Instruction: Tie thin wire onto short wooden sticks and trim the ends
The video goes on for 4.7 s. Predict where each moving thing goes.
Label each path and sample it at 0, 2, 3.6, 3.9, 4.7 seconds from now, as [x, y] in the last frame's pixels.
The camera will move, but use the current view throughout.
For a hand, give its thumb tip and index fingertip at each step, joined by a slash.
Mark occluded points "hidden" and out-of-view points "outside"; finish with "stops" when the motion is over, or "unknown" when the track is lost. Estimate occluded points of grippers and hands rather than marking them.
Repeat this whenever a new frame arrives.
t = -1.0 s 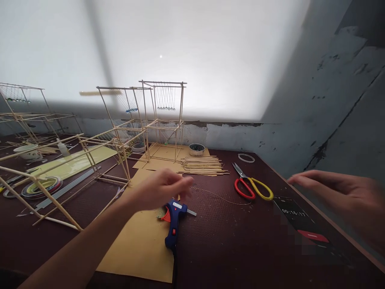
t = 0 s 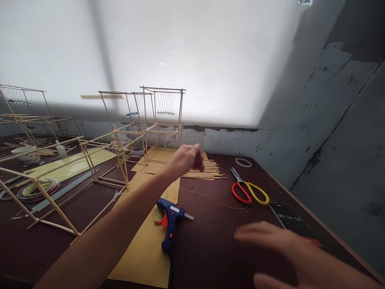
left hand: [202, 146]/[204, 162] [249, 207]/[248, 207] [249, 204]/[248, 206] [254, 205]/[255, 207] unknown

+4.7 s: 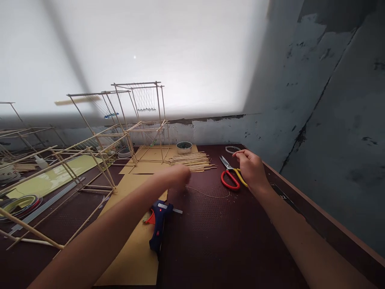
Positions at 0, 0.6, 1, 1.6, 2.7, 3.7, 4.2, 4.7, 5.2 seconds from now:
length of thin wire: [206, 194] [206, 194] [206, 194] [199, 191] [200, 183] [195, 194] [194, 202] [192, 205] [192, 207]
right hand: [237, 154]/[232, 157] [228, 171]/[230, 174] [230, 191]/[232, 191] [226, 187]/[228, 188] [199, 173]/[201, 177] [199, 177]/[198, 185] [196, 181]/[198, 189] [197, 181]/[202, 193] [198, 184]/[209, 188]

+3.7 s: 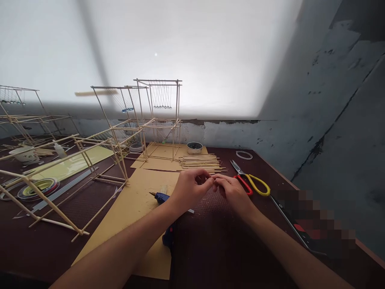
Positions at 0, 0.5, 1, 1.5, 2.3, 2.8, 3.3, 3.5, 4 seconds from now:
length of thin wire: [212, 196] [210, 204] [208, 207] [209, 208] [207, 212] [207, 206] [208, 207] stops
right hand: [216, 179]/[214, 187] [212, 183]/[214, 191] [214, 183]/[219, 196] [215, 186]/[226, 191] [214, 186]/[218, 199] [214, 178]/[217, 185] stops

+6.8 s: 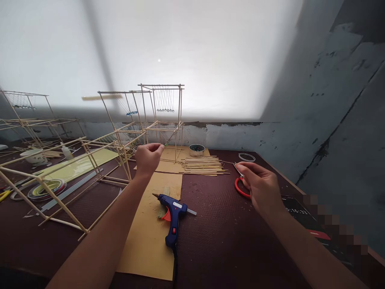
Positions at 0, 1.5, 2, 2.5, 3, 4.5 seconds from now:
scissors with red and yellow handles: [242, 181] [242, 181] [242, 181] [242, 181] [248, 182] [235, 196]
length of thin wire: [201, 154] [208, 192] [206, 206] [204, 217] [200, 218] [187, 190]
left hand: [164, 145]/[163, 146] [232, 147]/[239, 157] [220, 172]/[208, 180] [213, 183]/[201, 187] [212, 176]/[205, 188] [195, 162]/[194, 175]
right hand: [237, 164]/[237, 165] [231, 144]/[229, 147] [221, 166]/[217, 171] [229, 173]/[226, 173] [250, 189]/[253, 186] [235, 175]/[222, 221]

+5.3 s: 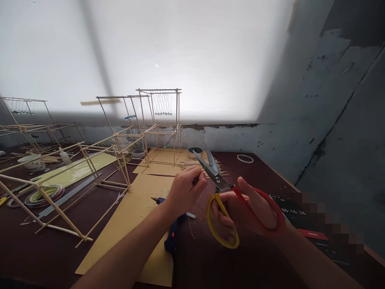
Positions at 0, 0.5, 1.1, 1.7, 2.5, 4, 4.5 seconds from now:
scissors with red and yellow handles: [230, 195] [229, 196] [230, 197] [230, 196] [230, 197] [238, 182] [233, 194]
length of thin wire: [189, 218] [194, 215] [193, 217] [193, 217] [193, 217] [196, 226] [191, 211]
left hand: [203, 175]/[200, 186] [203, 178]/[194, 187] [205, 181]/[197, 190] [204, 182]/[196, 191] [206, 183]/[198, 191] [211, 190]/[201, 198] [191, 167]/[183, 176]
right hand: [239, 173]/[222, 218] [239, 173]/[222, 220] [239, 174]/[222, 222] [236, 175]/[225, 220] [234, 176]/[224, 219] [234, 167]/[228, 192] [231, 197]/[233, 195]

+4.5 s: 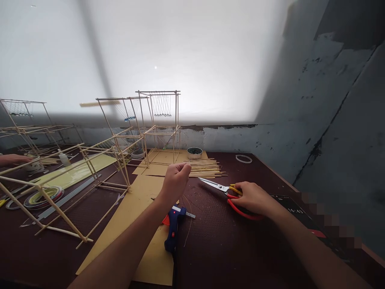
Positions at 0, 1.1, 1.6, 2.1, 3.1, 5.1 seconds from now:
scissors with red and yellow handles: [232, 193] [232, 204] stops
length of thin wire: [191, 211] [196, 224] [196, 223] [195, 223] [217, 173] [223, 176]
left hand: [191, 167]/[183, 176] [216, 186]/[211, 201] [215, 183]/[215, 197] [213, 183]/[213, 196] [204, 175]/[204, 186] [206, 167]/[204, 162]
right hand: [230, 197]/[233, 195] [216, 183]/[214, 189] [233, 171]/[235, 178] [218, 179]/[220, 182] [238, 165]/[241, 170] [237, 169]/[236, 173]

